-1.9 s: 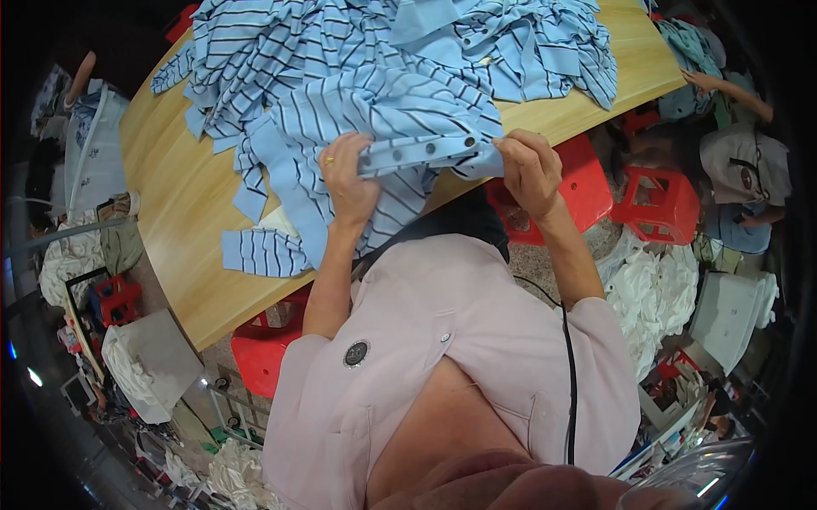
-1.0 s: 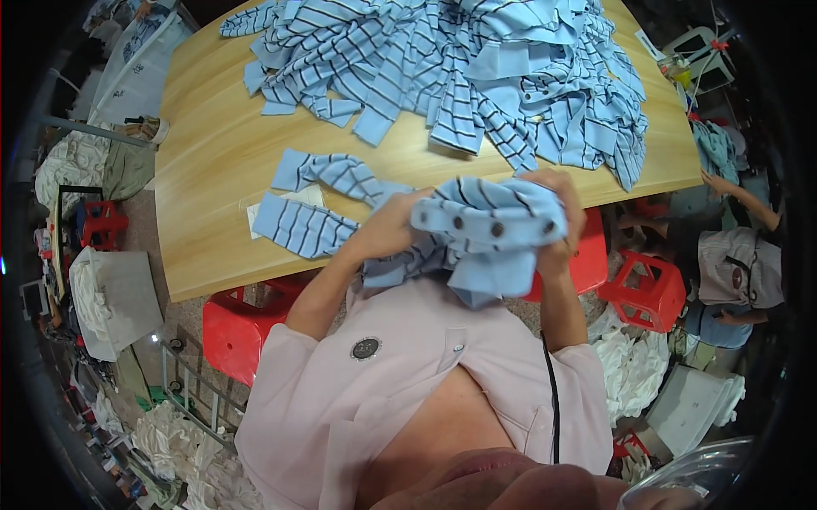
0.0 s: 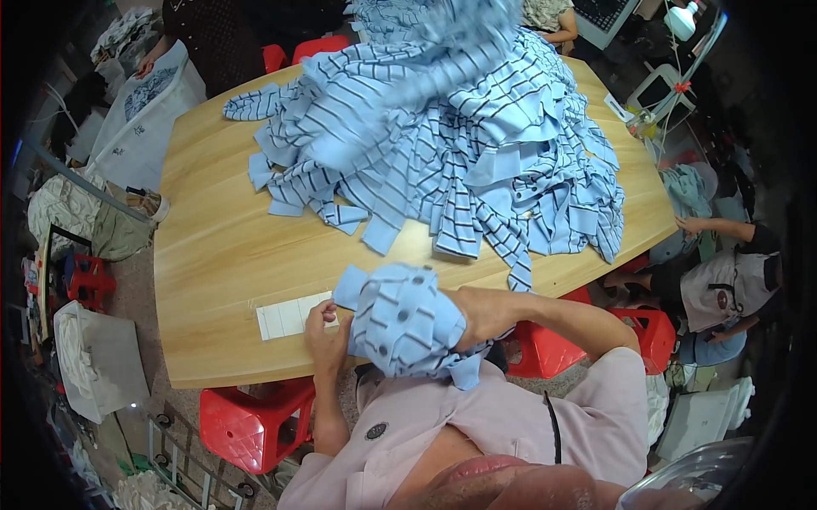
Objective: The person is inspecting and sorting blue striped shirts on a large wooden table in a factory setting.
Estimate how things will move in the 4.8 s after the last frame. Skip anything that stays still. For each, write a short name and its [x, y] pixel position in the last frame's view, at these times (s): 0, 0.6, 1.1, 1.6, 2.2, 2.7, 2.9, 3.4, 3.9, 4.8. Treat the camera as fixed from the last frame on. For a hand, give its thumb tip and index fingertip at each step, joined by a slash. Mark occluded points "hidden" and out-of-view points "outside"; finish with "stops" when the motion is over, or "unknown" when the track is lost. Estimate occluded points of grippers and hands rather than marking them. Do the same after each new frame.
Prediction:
blue striped polo shirt: [402, 321] [435, 56] hidden hidden hidden hidden hidden hidden hidden hidden
blue striped polo shirt: hidden hidden [459, 75] [459, 75] [493, 102] [512, 138] [480, 141] [474, 152] [473, 155] [376, 215]
left hand: [348, 316]/[331, 303] [348, 316]/[333, 303] [343, 307]/[331, 293] [376, 263]/[365, 245] [494, 140]/[491, 110] [472, 209]/[481, 201] [455, 235]/[446, 211] [449, 177]/[443, 175] [421, 171]/[426, 178] [339, 251]/[354, 238]
right hand: [459, 352]/[423, 309] outside [460, 168]/[463, 134] [473, 238]/[488, 208] [472, 237]/[487, 215] [473, 236]/[489, 213] [483, 222]/[489, 218] [483, 210]/[494, 220] [506, 207]/[510, 220] [385, 320]/[383, 289]

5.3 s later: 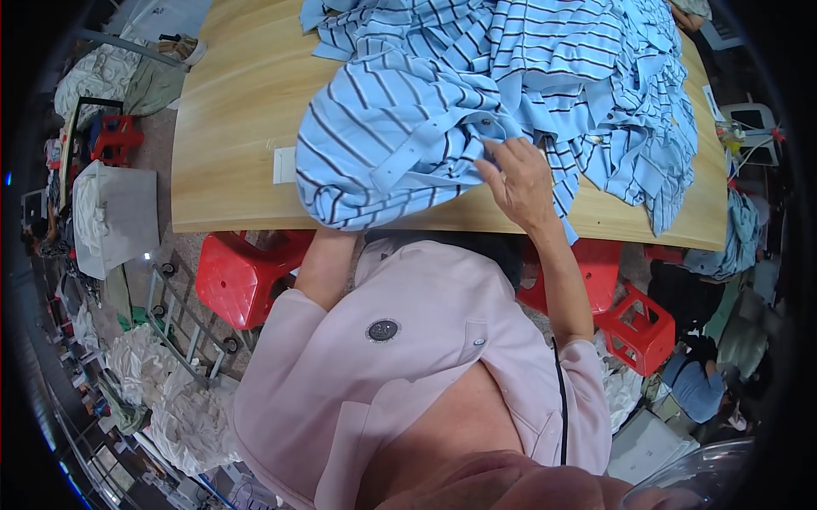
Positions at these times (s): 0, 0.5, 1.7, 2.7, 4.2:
blue striped polo shirt: [396, 140] [392, 152] [399, 173] [431, 191] [434, 183]
left hand: [345, 142]/[361, 133] [305, 140]/[320, 131] [395, 211]/[381, 200] [449, 238]/[463, 217] [478, 197]/[492, 188]
right hand: [481, 162]/[490, 147] [524, 191]/[531, 192] [409, 205]/[407, 188] [317, 321]/[290, 315] [317, 281]/[260, 280]

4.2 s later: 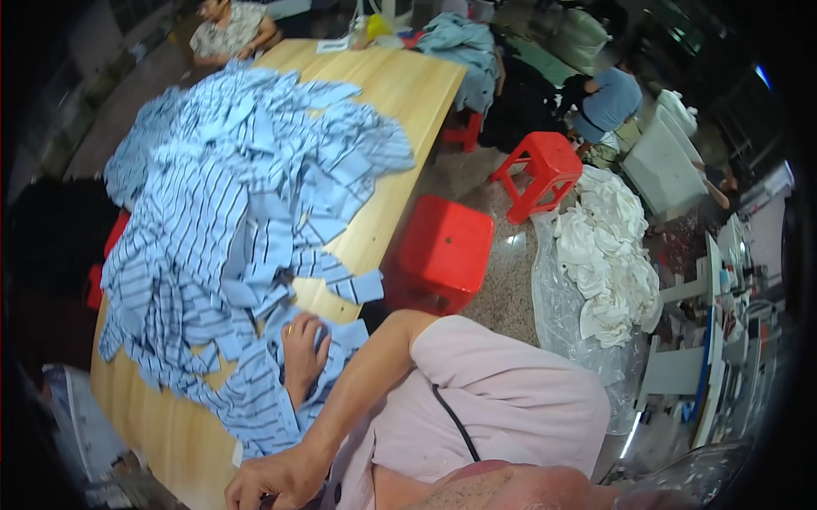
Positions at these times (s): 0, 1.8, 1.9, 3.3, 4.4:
blue striped polo shirt: [274, 389] [143, 427] [139, 428] [227, 304] [134, 322]
right hand: [274, 500]/outside [154, 302]/[135, 263] [130, 324]/[102, 275] [27, 207]/[61, 126] [171, 156]/[159, 139]

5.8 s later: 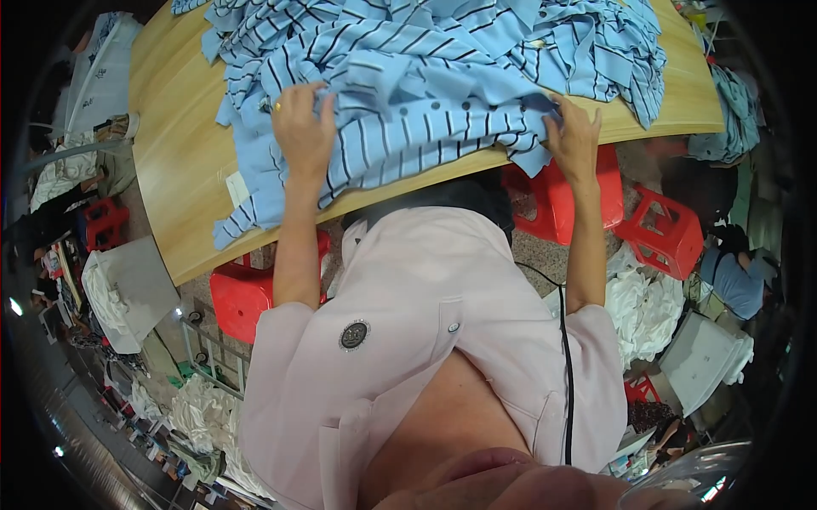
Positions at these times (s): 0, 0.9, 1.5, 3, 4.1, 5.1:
blue striped polo shirt: [402, 121] [385, 109] [402, 104] [394, 92] [392, 103] [391, 102]
left hand: [331, 94]/[322, 90] [394, 164]/[379, 150] [391, 126]/[385, 124] [376, 124]/[376, 120] [370, 135]/[371, 131] [385, 147]/[383, 141]
right hand: [547, 117]/[554, 96] [541, 68]/[557, 52] [534, 64]/[542, 51] [383, 143]/[391, 135] [386, 150]/[387, 143] [398, 157]/[393, 148]

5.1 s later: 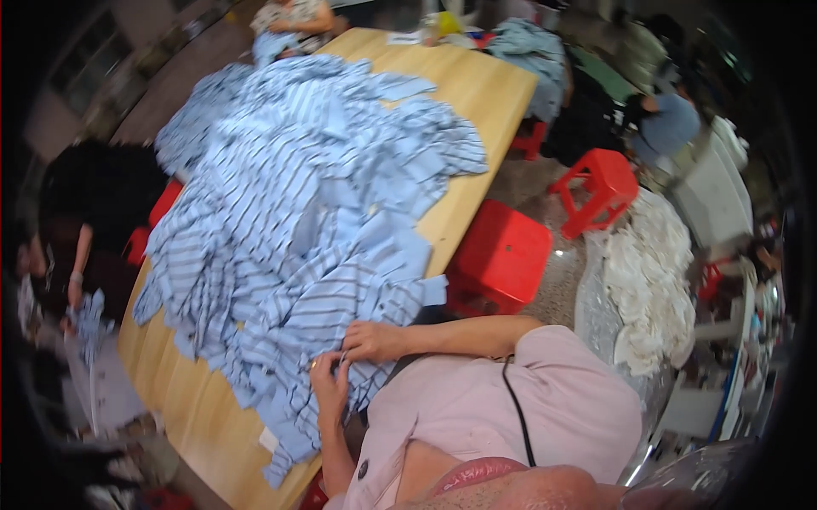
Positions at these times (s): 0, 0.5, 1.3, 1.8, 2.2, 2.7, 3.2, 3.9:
blue striped polo shirt: [325, 331] [313, 344] [318, 343] [328, 326] stops
left hand: [346, 362]/[342, 359] [354, 360]/[348, 357] [349, 361]/[348, 351] [349, 345]/[346, 339] [347, 338]/[344, 338] [346, 340]/[344, 338] [351, 341]/[349, 343] [358, 349]/[353, 348]
right hand: [359, 362]/[351, 359] [360, 351]/[353, 350] [360, 344]/[352, 341] [365, 350]/[362, 345] stops

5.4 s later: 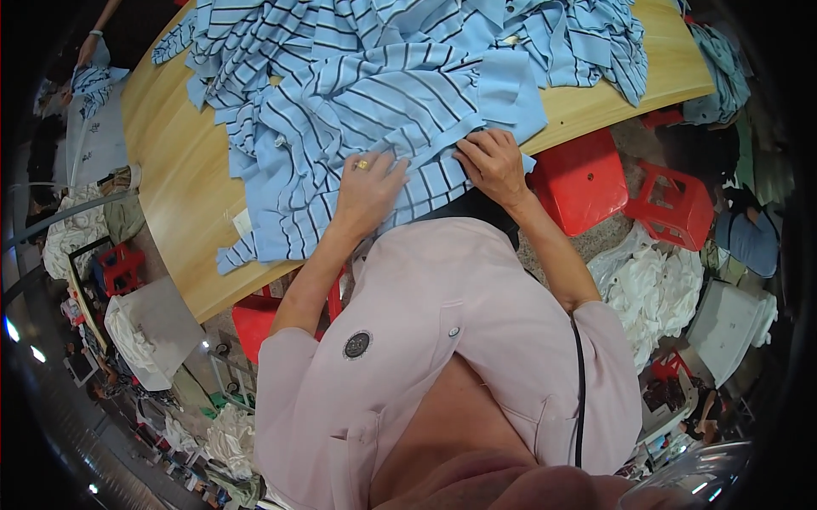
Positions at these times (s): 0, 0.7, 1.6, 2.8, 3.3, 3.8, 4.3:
blue striped polo shirt: [370, 140] [374, 133] [385, 123] [382, 126] [362, 145] [364, 143] [372, 140]
left hand: [397, 181]/[407, 161] [423, 146]/[422, 136] [412, 146]/[409, 146] [413, 166]/[407, 161] [428, 161]/[421, 160] [427, 160]/[424, 161] [420, 206]/[426, 159]
right hand: [460, 156]/[461, 148] [440, 167]/[434, 149] [428, 166]/[429, 160] [423, 169]/[420, 160] [442, 166]/[425, 152] [448, 168]/[439, 160] [469, 160]/[471, 143]

